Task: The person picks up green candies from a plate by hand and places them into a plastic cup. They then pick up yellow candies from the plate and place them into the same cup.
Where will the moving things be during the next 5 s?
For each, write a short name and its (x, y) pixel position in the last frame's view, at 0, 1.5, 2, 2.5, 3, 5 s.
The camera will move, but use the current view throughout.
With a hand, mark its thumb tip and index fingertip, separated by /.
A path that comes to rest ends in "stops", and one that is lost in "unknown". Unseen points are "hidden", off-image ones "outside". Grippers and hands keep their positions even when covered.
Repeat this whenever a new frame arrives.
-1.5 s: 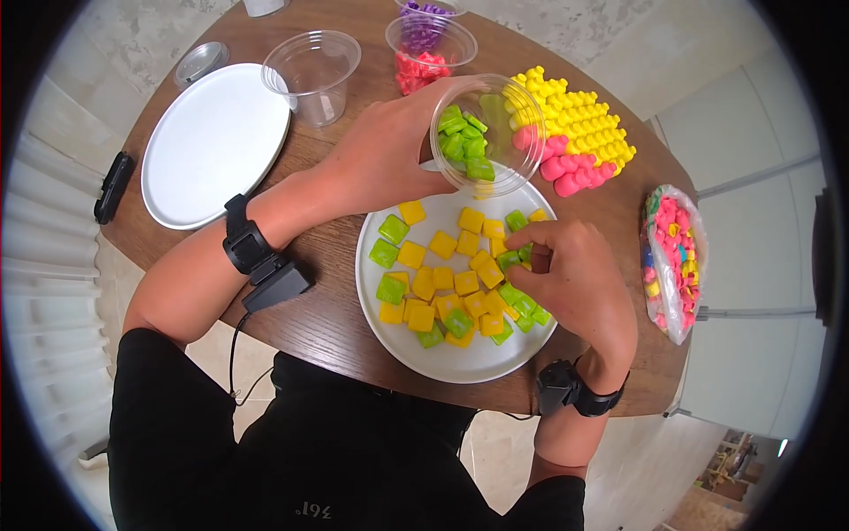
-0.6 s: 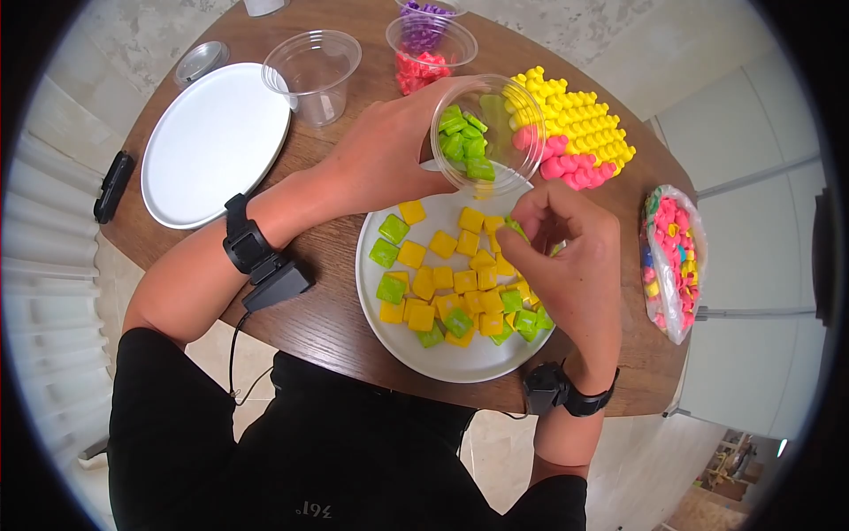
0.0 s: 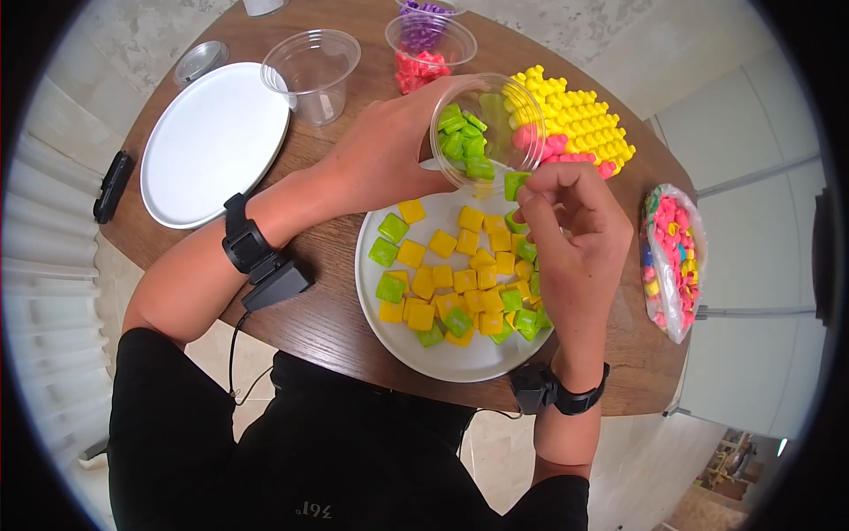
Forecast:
green square candy: (515, 185) (505, 189) (503, 191) stops
right hand: (525, 195)/(528, 185) (501, 202)/(501, 177) (495, 205)/(498, 182) (496, 204)/(498, 181) (496, 204)/(497, 182) (491, 206)/(493, 188)

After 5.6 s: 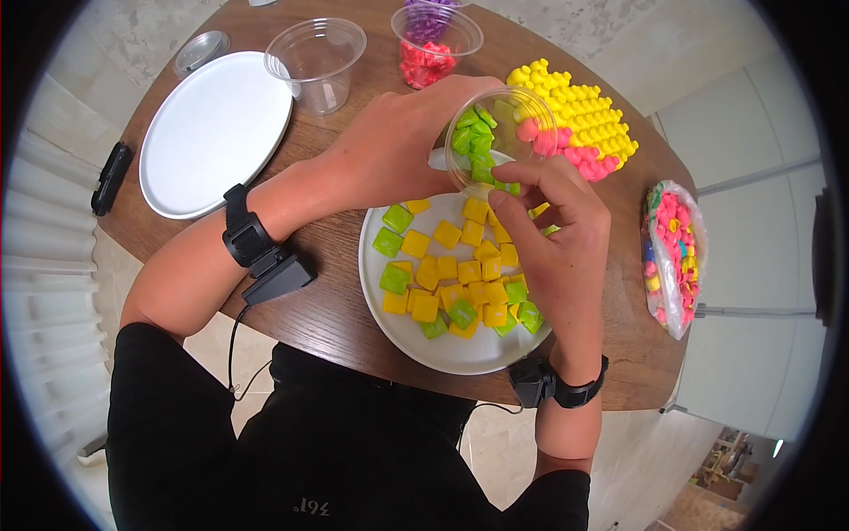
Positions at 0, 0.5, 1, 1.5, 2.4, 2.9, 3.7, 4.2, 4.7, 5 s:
clear plastic cup of green candies: (499, 141) (499, 142) (498, 141) (498, 140) (496, 134) (495, 132) (490, 121) stops
green square candy: (462, 312) (462, 312) (462, 312) (462, 312) (462, 312) (462, 312) (475, 305) (479, 303) (490, 296) hidden
right hand: (498, 198)/(501, 180) (497, 199)/(501, 179) (497, 199)/(501, 179) (499, 198)/(501, 176) (498, 201)/(506, 171) (483, 210)/(485, 176) (464, 312)/(476, 292) (467, 311)/(477, 290) (474, 298)/(481, 286) (491, 266)/(496, 253)

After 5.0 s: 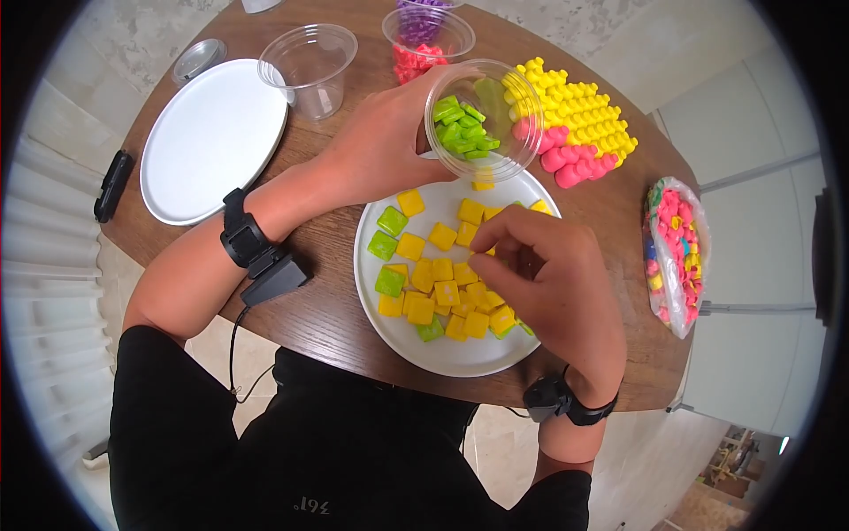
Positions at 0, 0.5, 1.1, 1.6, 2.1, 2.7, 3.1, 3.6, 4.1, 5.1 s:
clear plastic cup of green candies: (483, 119) (481, 121) (407, 83) (409, 88) (466, 117) (478, 124) stops
left hand: (462, 165)/(478, 72) (461, 166)/(478, 74) (409, 127)/(410, 85) (413, 122)/(419, 80) (455, 166)/(469, 73) (456, 171)/(475, 76) (451, 172)/(473, 74) (450, 168)/(480, 70) stops
right hand: (485, 267)/(490, 254) (538, 237)/(533, 221) (492, 179)/(498, 173) (494, 180)/(509, 186) (492, 180)/(508, 137) (487, 187)/(507, 129) (497, 188)/(519, 130) (502, 184)/(520, 133) stops

